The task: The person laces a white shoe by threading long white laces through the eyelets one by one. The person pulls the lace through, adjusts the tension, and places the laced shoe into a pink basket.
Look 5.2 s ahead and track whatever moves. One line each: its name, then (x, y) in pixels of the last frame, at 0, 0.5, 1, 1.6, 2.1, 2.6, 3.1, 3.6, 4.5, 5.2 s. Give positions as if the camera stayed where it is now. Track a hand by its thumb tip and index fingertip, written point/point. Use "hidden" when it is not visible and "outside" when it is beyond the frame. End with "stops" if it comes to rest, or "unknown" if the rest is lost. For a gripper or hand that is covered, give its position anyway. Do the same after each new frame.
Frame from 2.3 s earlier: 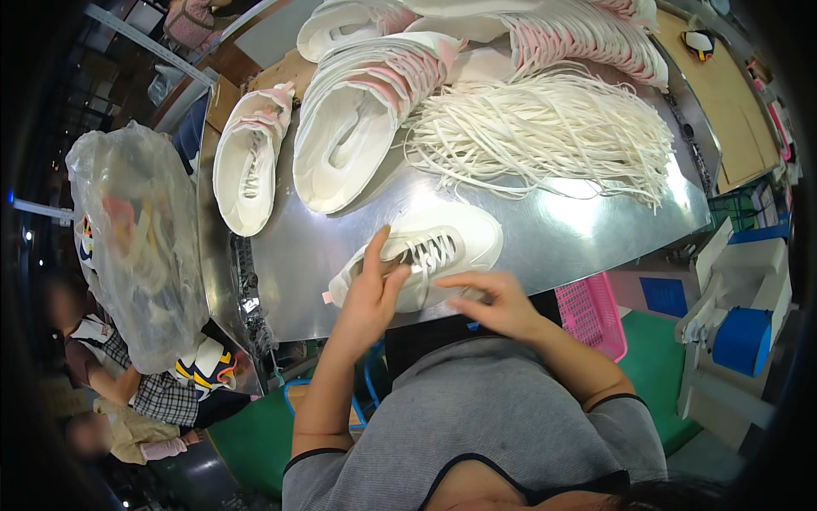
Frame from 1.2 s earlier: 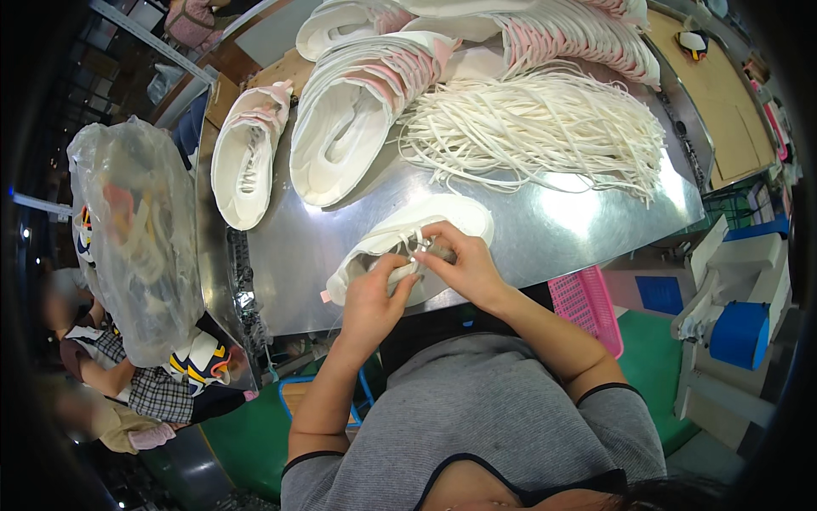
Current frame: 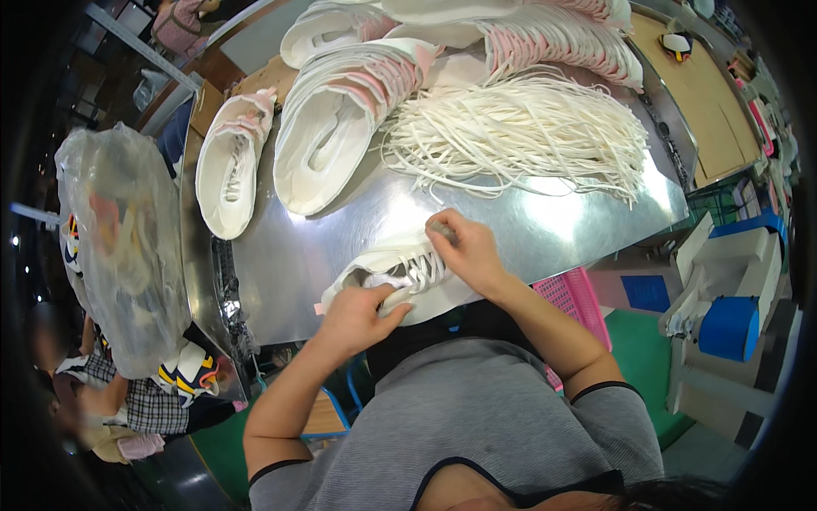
white shoe upper with pink heel tab: (406, 276) (395, 278) (401, 282) (393, 284) (397, 284) (404, 279) (408, 257) (380, 284) (220, 219) (223, 166)
white shoe upper with pink heel tab: (325, 146) (325, 146) (325, 146) (325, 146) (325, 146) (325, 146) (325, 146) (325, 146) (325, 146) (283, 169)
white shoelace: (419, 270) (405, 276) (423, 276) (418, 279) (423, 276) (427, 272) (431, 252) (398, 287) hidden hidden
small metal lacing hook: (442, 230) (431, 284) (455, 278) (444, 256) (454, 254) (492, 243) (483, 233) (473, 222) (457, 229) (445, 144)
left hand: (406, 306)/(397, 293) (404, 300)/(392, 289) (411, 308)/(400, 289) (410, 303)/(398, 291) (409, 301)/(401, 287) (404, 300)/(401, 285) (379, 282)/(367, 256) (354, 290)/(368, 269) (250, 227)/(243, 200) (244, 210)/(238, 205)
right hand: (430, 236)/(432, 223) (436, 290)/(428, 281) (453, 284)/(450, 275) (433, 266)/(433, 254) (444, 259)/(448, 248) (476, 245)/(478, 240) (456, 220)/(428, 226) (447, 220)/(439, 213) (434, 240)/(433, 233) (430, 149)/(433, 142)

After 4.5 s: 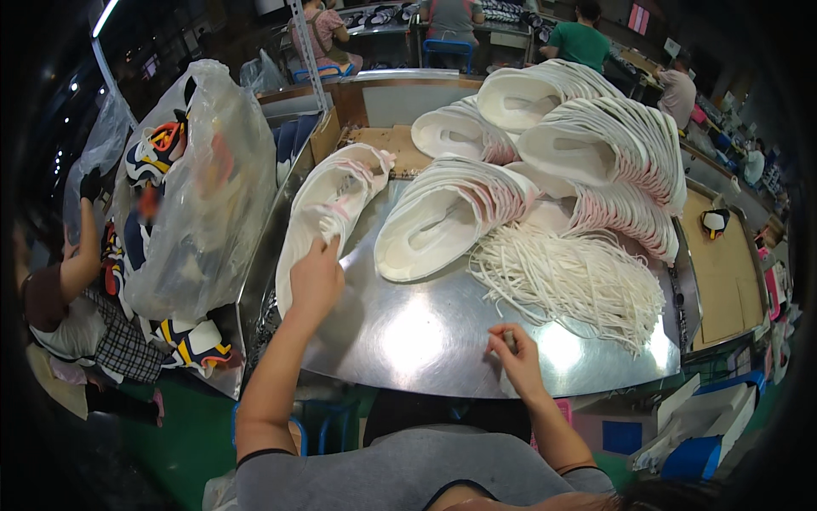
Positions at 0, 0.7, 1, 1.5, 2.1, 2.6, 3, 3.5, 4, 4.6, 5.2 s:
white shoe upper with pink heel tab: (313, 243) (328, 196) stops
white shoe upper with pink heel tab: (430, 233) (393, 235) (379, 320) (387, 329) (411, 311) (405, 326) (408, 327) (385, 340) (417, 343) (410, 322) (401, 255)
white shoelace: hidden hidden hidden (420, 426) (457, 413) (444, 392) (439, 387) (429, 390) (445, 393) (436, 340) (416, 325)
small metal lacing hook: (507, 339) (517, 271) hidden hidden hidden (454, 331) (457, 339) (444, 337) (470, 325) (500, 309) (465, 424)
left hand: (331, 263)/(336, 239) (341, 249)/(336, 241) (453, 381)/(458, 357) (381, 330)/(372, 321) (398, 307)/(422, 311) (425, 332)/(430, 321) (428, 331)/(433, 322) (422, 346)/(423, 334) (434, 355)/(440, 343) (419, 355)/(419, 341) (385, 303)/(380, 280)
right hand: (487, 341)/(487, 336) (504, 270)/(508, 266) (497, 260)/(505, 257) (396, 389)/(393, 383) (441, 335)/(438, 334) (439, 334)/(438, 337) (450, 341)/(448, 333) (442, 340)/(443, 336) (483, 337)/(487, 319) (474, 312)/(479, 308) (478, 429)/(482, 425)

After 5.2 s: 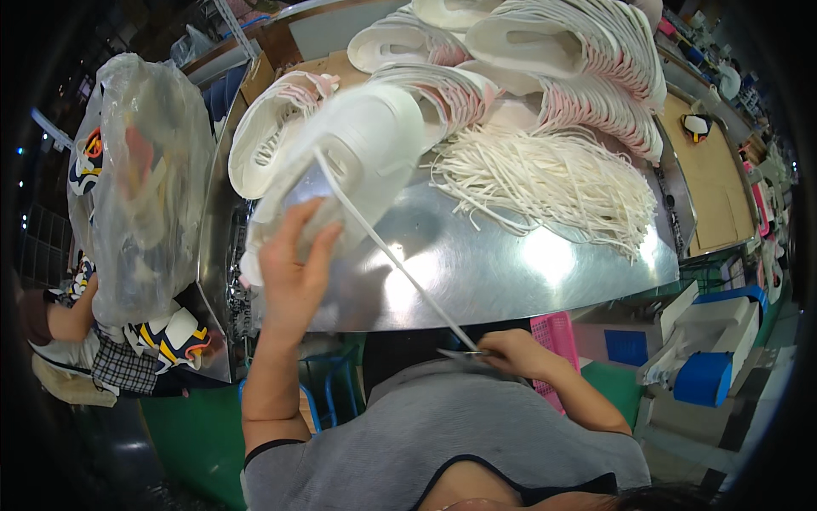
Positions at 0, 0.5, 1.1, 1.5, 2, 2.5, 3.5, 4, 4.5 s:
white shoe upper with pink heel tab: (342, 172) (382, 265) (389, 266) (391, 269) (393, 267) (399, 276) (399, 277) (393, 273) (411, 273)
white shoelace: (389, 253) (415, 279) (418, 281) (418, 271) (419, 271) (428, 286) (436, 317) (413, 300) (396, 279)
small metal lacing hook: (462, 355) (435, 260) (441, 288) hidden hidden hidden (481, 258) (475, 268) (490, 263)
left hand: (340, 233)/(330, 209) (392, 293)/(390, 273) (404, 273)/(394, 275) (409, 283)/(405, 278) (412, 271)/(404, 272) (419, 295)/(421, 279) (413, 287)/(412, 290) (374, 272)/(373, 268) (315, 281)/(315, 278)
right hand: (477, 359)/(481, 354) (415, 268)/(413, 259) (432, 284)/(436, 278) (430, 287)/(434, 283) (433, 288)/(439, 283) (427, 289)/(434, 286) (454, 273)/(468, 255) (452, 275)/(462, 261) (477, 271)/(487, 256)

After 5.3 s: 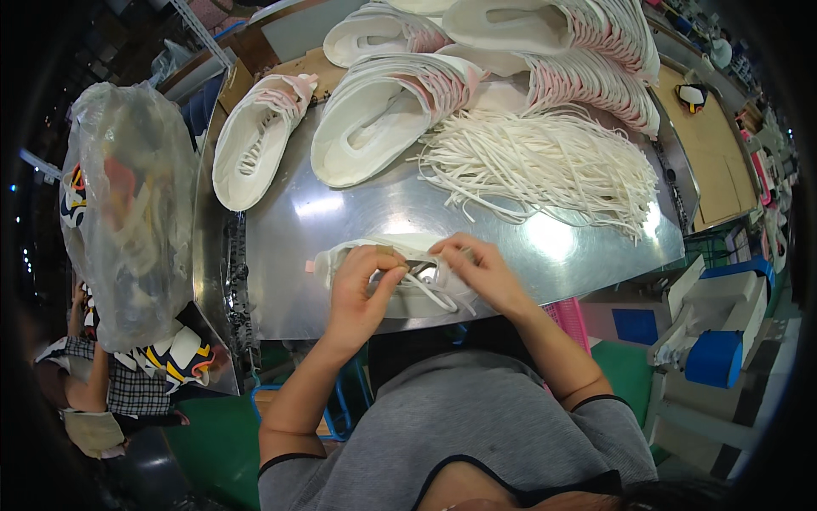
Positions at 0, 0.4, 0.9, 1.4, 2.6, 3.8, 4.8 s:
white shoe upper with pink heel tab: (398, 273) (393, 284) (401, 281) (397, 279) (402, 286) (407, 284) (416, 281)
white shoelace: (429, 290) (415, 281) (427, 285) (426, 296) (400, 291) (425, 285) (444, 280)
small metal lacing hook: (465, 254) (452, 260) (439, 286) hidden hidden (427, 306) (467, 296)
left hand: (399, 272)/(397, 270) (395, 264)/(405, 278) (416, 276)/(409, 264) (416, 285)/(413, 275) (340, 328)/(335, 319) (421, 311)/(412, 310) (426, 308)/(420, 297)
right hand: (435, 261)/(431, 257) (424, 272)/(426, 254) (422, 297)/(431, 264) (432, 283)/(438, 276) (426, 240)/(430, 226) (432, 310)/(435, 301) (451, 300)/(445, 290)

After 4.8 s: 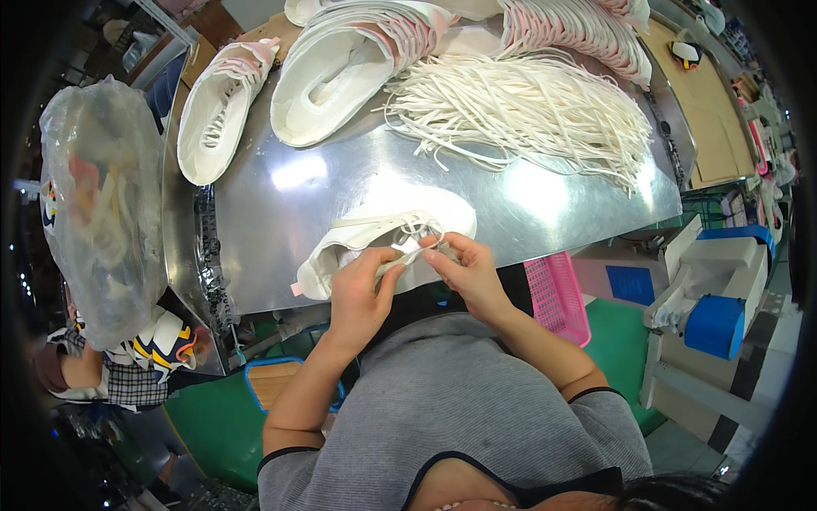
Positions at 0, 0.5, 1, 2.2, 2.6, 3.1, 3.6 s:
white shoe upper with pink heel tab: (388, 239) (387, 240) (386, 241) (395, 247) (400, 251) (383, 260) (389, 254)
white shoelace: (419, 236) (417, 234) (417, 235) (419, 289) (431, 239) (409, 257) (414, 269)
small metal lacing hook: (444, 253) (437, 254) hidden hidden (471, 181) (412, 226) hidden
left hand: (400, 268)/(393, 256) (394, 263)/(395, 254) (408, 270)/(398, 255) (402, 291)/(405, 284) (408, 293)/(398, 264) (398, 254)/(383, 237) (401, 262)/(385, 243)
right hand: (427, 257)/(420, 247) (419, 264)/(419, 257) (430, 262)/(433, 249) (413, 275)/(406, 265) (430, 205)/(423, 189) (400, 238)/(402, 225) (418, 260)/(423, 250)

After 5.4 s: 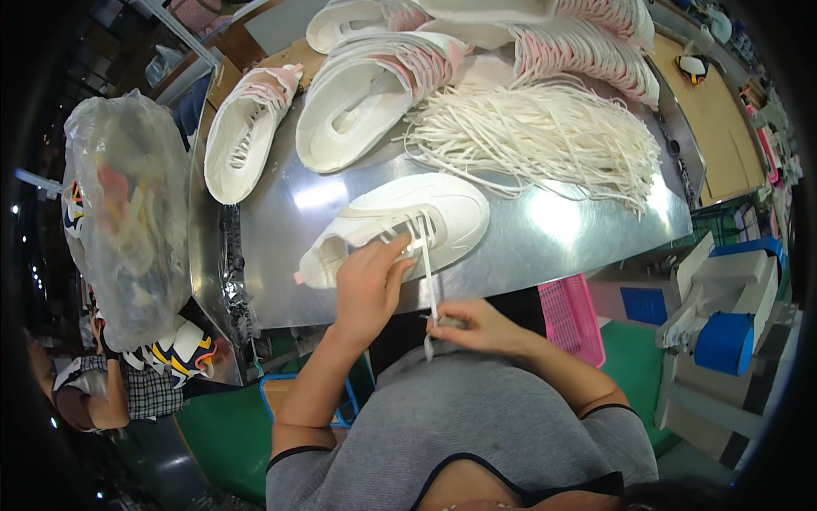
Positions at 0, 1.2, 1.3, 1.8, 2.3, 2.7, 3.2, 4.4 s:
white shoe upper with pink heel tab: (396, 230) (399, 241) (400, 244) (399, 253) (404, 255) (409, 257) (405, 254) (400, 274)
white shoelace: (426, 262) (436, 245) (437, 246) (438, 249) (441, 254) (443, 256) (432, 258) (429, 303)
small metal lacing hook: (449, 323) (455, 274) (449, 272) (438, 275) (449, 280) (455, 284) (452, 280) hidden
left hand: (408, 263)/(403, 251) (422, 264)/(405, 260) (423, 270)/(407, 265) (421, 274)/(411, 273) (426, 280)/(417, 276) (424, 279)/(417, 275) (423, 277)/(415, 273) (414, 301)/(412, 301)
right hand: (432, 328)/(432, 326) (446, 275)/(453, 269) (445, 274)/(451, 270) (440, 276)/(446, 272) (449, 285)/(456, 277) (456, 292)/(462, 285) (453, 286)/(458, 280) (430, 292)/(428, 279)

